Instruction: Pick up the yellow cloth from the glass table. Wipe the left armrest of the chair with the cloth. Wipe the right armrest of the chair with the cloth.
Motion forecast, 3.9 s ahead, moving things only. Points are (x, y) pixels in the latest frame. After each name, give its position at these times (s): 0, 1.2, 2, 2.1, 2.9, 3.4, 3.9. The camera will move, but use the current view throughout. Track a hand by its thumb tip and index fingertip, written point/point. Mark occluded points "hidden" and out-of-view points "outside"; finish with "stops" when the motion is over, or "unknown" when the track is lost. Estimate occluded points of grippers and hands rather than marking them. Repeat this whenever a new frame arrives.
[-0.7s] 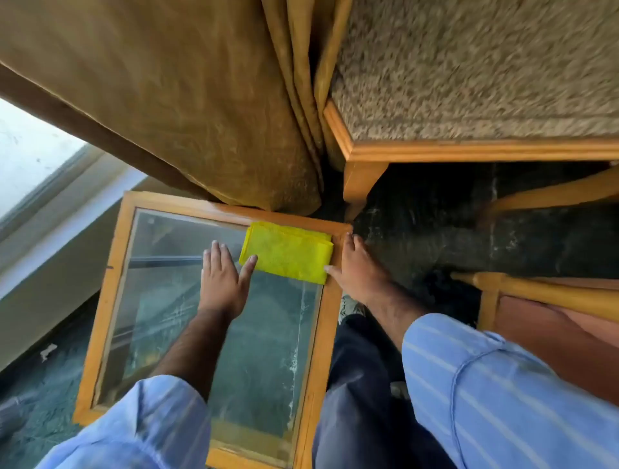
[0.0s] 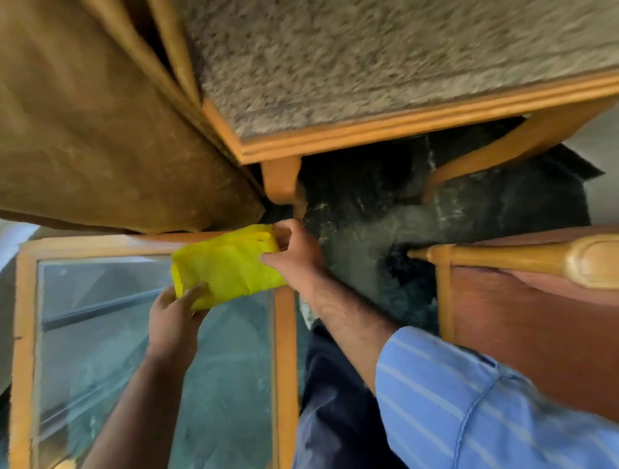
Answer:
folded yellow cloth: (228, 266) outside outside outside outside outside outside
left hand: (204, 296)/(202, 283) outside outside outside outside outside outside
right hand: (260, 262)/(269, 234) outside outside outside outside outside outside

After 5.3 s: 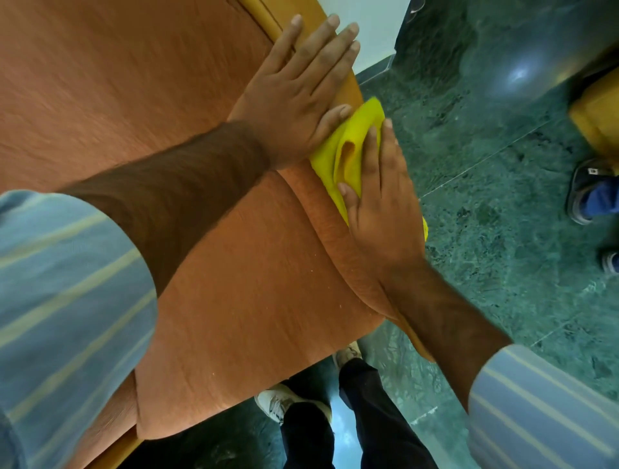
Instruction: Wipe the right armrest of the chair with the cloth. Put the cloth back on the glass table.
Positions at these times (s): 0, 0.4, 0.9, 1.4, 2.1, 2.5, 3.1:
folded yellow cloth: (368, 174) (419, 304) (376, 191) (380, 198) outside outside outside
left hand: (349, 104)/(349, 41) (352, 104)/(352, 36) (350, 87)/(341, 45) (320, 166)/(309, 172) outside outside outside
right hand: (344, 179)/(379, 136) (406, 312)/(427, 270) (338, 184)/(379, 142) (425, 204)/(427, 204) outside outside outside

